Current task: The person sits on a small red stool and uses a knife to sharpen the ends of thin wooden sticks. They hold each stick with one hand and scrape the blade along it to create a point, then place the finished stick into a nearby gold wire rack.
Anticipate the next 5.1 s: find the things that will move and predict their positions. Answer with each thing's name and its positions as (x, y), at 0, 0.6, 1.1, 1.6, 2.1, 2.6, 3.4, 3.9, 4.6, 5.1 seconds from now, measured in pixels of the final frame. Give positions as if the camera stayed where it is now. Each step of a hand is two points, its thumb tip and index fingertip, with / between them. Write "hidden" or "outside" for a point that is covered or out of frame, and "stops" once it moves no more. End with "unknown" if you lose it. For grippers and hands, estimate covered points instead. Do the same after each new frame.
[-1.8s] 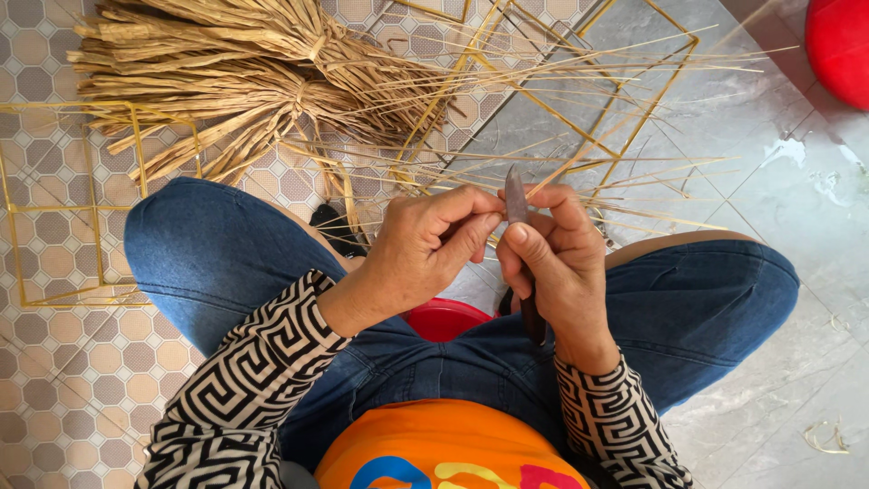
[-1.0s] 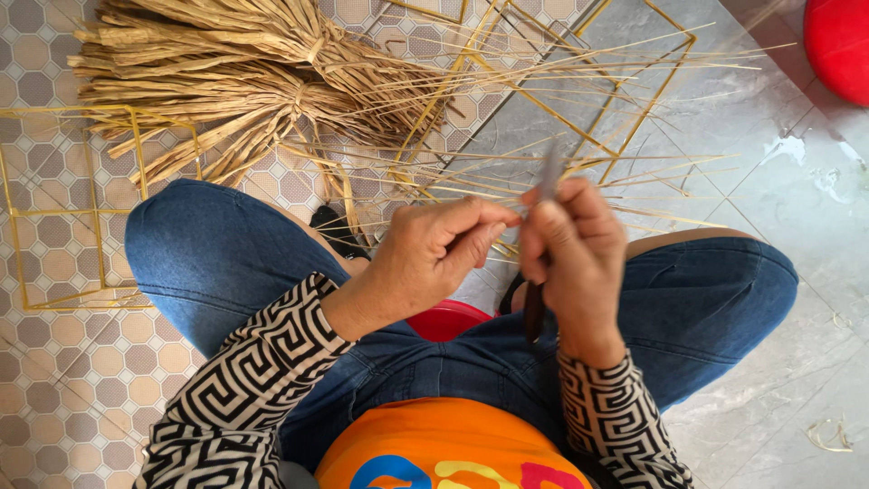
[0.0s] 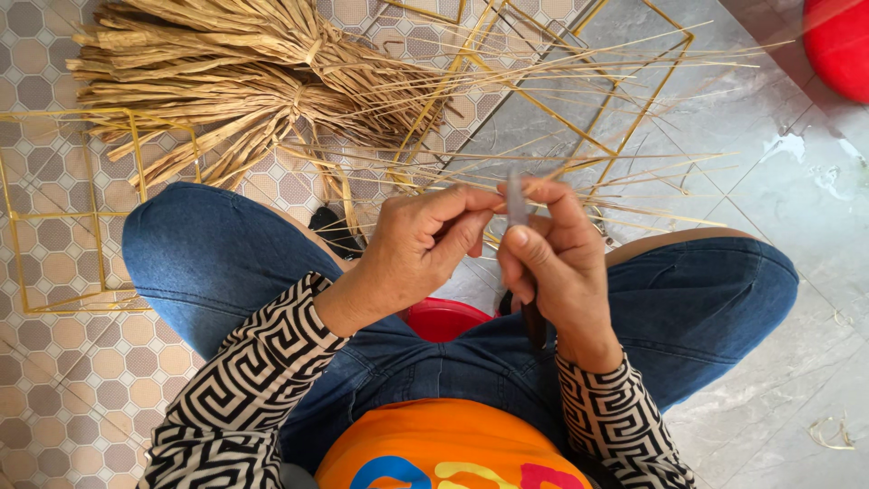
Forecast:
small knife with dark handle: (524, 261) (519, 256) (513, 262) (520, 257) (580, 232) (533, 239) (523, 239) (515, 260) (599, 236) (528, 255)
thin wooden stick: (654, 111) (628, 112) (647, 105) (619, 110) (660, 133) (647, 141) (657, 145) (652, 163) (640, 174) (630, 174)
left hand: (486, 216)/(503, 200) (488, 225)/(501, 215) (478, 214)/(492, 201) (491, 224)/(506, 215) (495, 232)/(512, 222) (498, 203)/(497, 181) (493, 191)/(497, 176) (485, 230)/(486, 219) (478, 234)/(479, 226) (475, 235)/(474, 227)
right hand: (515, 228)/(514, 195) (510, 228)/(514, 203) (499, 236)/(502, 185) (515, 224)/(511, 200) (593, 187)/(578, 179) (531, 199)/(527, 162) (514, 202)/(519, 161) (502, 230)/(502, 204) (610, 195)/(603, 169) (516, 226)/(510, 207)

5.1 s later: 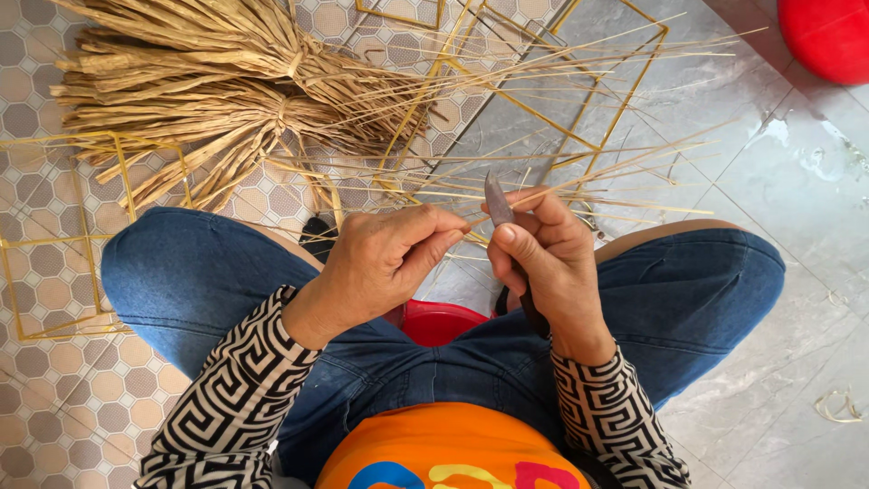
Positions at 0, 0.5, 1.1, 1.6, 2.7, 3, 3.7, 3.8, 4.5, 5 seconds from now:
small knife with dark handle: (515, 254) (593, 233) (603, 252) (556, 231) (513, 252) (549, 238) (618, 218) (597, 215) (496, 246) (556, 231)
thin wooden stick: (608, 168) (595, 184) (555, 124) (647, 129) (655, 116) (661, 133) (626, 90) (596, 50) (286, 88) (581, 168)
left hand: (460, 238)/(459, 229) (441, 244)/(442, 234) (399, 199)/(411, 189) (439, 205)/(440, 194) (465, 230)/(469, 217) (457, 228)/(459, 218) (414, 187)/(424, 174) (388, 150)/(396, 131) (403, 132)/(402, 128) (409, 176)/(412, 148)
right hand: (501, 226)/(495, 207) (602, 193)/(592, 182) (617, 209)/(628, 157) (564, 197)/(578, 152) (515, 209)/(510, 196) (533, 205)/(530, 184) (650, 170)/(646, 134) (622, 163)/(613, 135) (482, 221)/(473, 156) (556, 196)/(553, 144)

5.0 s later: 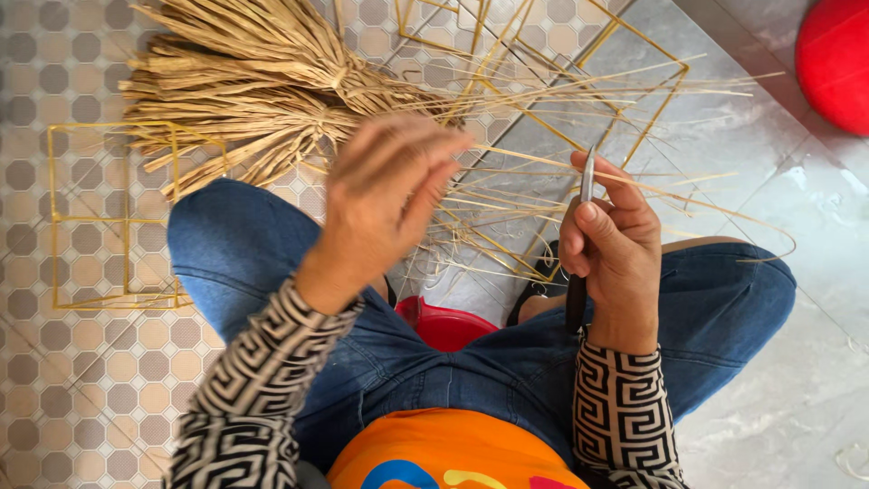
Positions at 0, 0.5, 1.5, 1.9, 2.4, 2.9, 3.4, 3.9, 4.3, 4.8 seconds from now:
small knife with dark handle: (581, 239) (526, 247) (514, 251) (555, 237) (599, 231) (591, 245) (585, 224) (576, 231) (543, 238) (521, 253)
thin wooden stick: (611, 175) (666, 136) (659, 171) (674, 161) (651, 168) (618, 103) (661, 163) (689, 155) (701, 141) (682, 153)
left hand: (454, 167)/(460, 142) (471, 192)/(477, 183) (455, 220)/(457, 220) (440, 227)/(444, 225) (436, 230)/(439, 227) (401, 179)/(418, 165) (408, 160)/(402, 156) (439, 172)/(438, 162) (470, 186)/(476, 174) (487, 215)/(492, 199)
right hand: (584, 205)/(583, 158) (515, 221)/(520, 166) (503, 219)/(496, 196) (556, 202)/(552, 181) (609, 193)/(599, 183) (597, 203)/(599, 155) (592, 175)/(602, 140) (593, 177)/(589, 142) (545, 196)/(544, 152) (512, 219)/(512, 180)

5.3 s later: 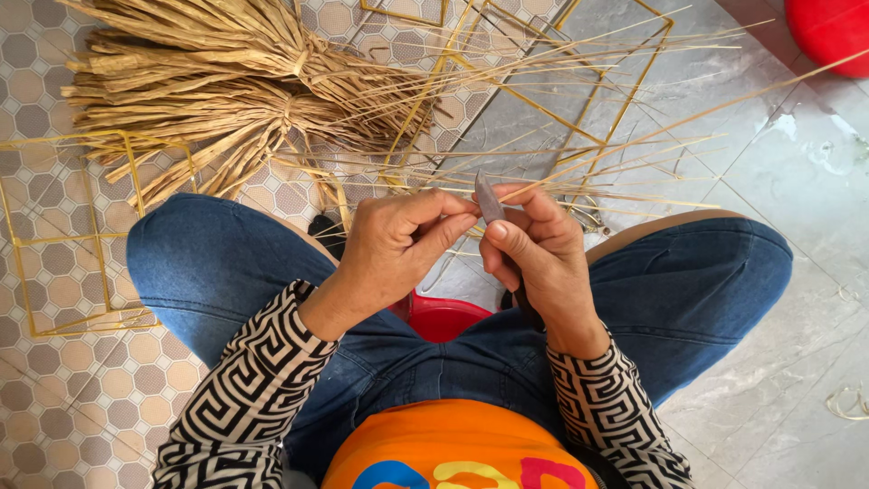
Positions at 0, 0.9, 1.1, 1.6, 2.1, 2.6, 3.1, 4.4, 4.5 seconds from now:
small knife with dark handle: (508, 251) (508, 246) (579, 220) (536, 236) (684, 234) (691, 237) (688, 230) (513, 317) (523, 318)
thin wooden stick: (665, 129) (675, 106) (675, 126) (660, 123) (569, 54) hidden hidden hidden hidden
left hand: (472, 222)/(476, 210) (446, 229)/(448, 218) (434, 232)/(439, 226) (422, 227)/(427, 221) (389, 119)/(389, 109) (428, 56)/(427, 35) (456, 167)/(455, 155) (350, 78)/(357, 63) (364, 92)/(370, 76)
right hand: (495, 226)/(486, 201) (496, 211)/(491, 191) (581, 175)/(571, 161) (545, 186)/(534, 168) (741, 192)/(732, 173) (743, 199)/(728, 180) (744, 189)/(720, 180) (494, 290)/(480, 261) (503, 287)/(489, 258)

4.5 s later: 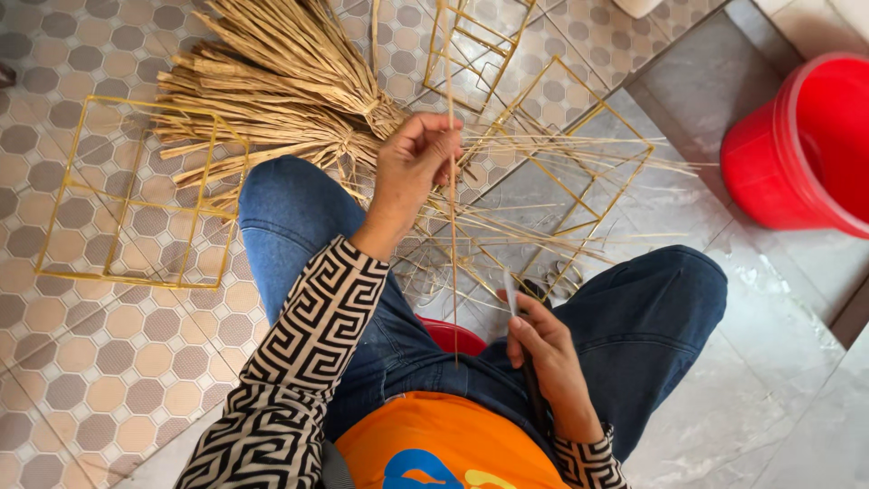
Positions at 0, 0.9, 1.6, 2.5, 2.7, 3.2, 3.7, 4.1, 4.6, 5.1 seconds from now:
small knife with dark handle: (524, 350) (531, 361) (501, 377) (533, 366) (540, 361) (577, 331) (539, 316) (524, 334) (538, 327) (531, 336)
thin wooden stick: (452, 177) (612, 238) (630, 290) (527, 279) (521, 303) (562, 297) (443, 306) (491, 280) (574, 254) (572, 268)
left hand: (454, 133)/(459, 125) (489, 336)/(499, 322) (474, 357)/(479, 347) (422, 352)/(426, 343) (462, 350)/(473, 336) (469, 355)/(503, 328) (444, 319)/(463, 316) (472, 314)/(492, 311) (457, 323)/(471, 307) (452, 344)/(454, 347)
right hand: (512, 319)/(501, 294) (525, 347)/(522, 293) (492, 357)/(485, 331) (532, 349)/(533, 298) (536, 332)/(537, 294) (589, 301)/(577, 267) (540, 287)/(519, 248) (522, 313)/(498, 260) (532, 307)/(525, 256) (524, 318)/(521, 281)

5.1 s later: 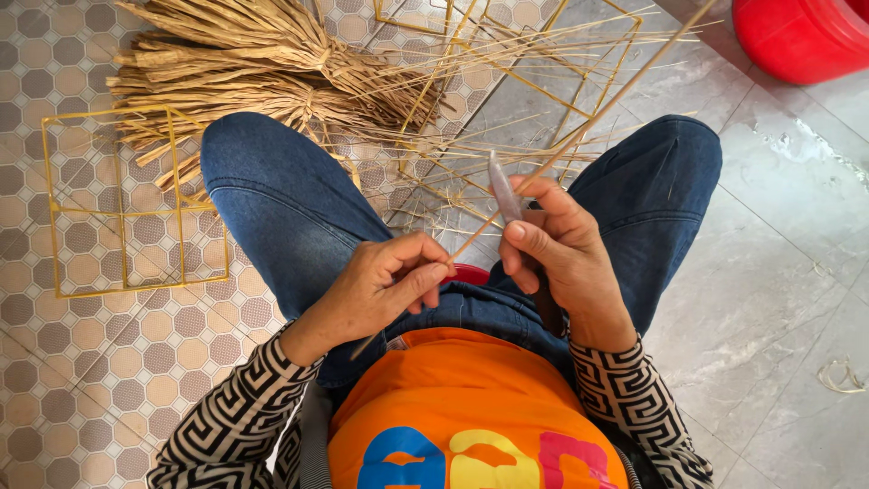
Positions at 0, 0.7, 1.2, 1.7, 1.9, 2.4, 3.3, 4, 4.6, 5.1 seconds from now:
small knife with dark handle: (524, 242) (511, 262) (513, 271) (515, 276) (514, 277) (512, 278) (590, 234) (583, 225) (518, 258) (571, 230)
thin wooden stick: (554, 159) (563, 158) (600, 157) (613, 154) (608, 154) (582, 174) (636, 172) (632, 164) (598, 151) (613, 154)
left hand: (444, 268)/(449, 271) (480, 227)/(506, 205) (490, 248)/(518, 239) (481, 247)/(496, 260) (479, 248)/(503, 251) (475, 268)/(487, 285) (443, 292)/(441, 311) (425, 290)/(430, 304) (424, 287)/(430, 299) (406, 294)/(410, 309)
right hand: (513, 225)/(504, 187) (500, 249)/(491, 200) (506, 260)/(503, 230) (507, 260)/(499, 223) (505, 264)/(500, 230) (506, 265)/(495, 253) (593, 211)/(584, 201) (577, 205)/(575, 190) (526, 229)/(523, 200) (541, 207)/(534, 179)

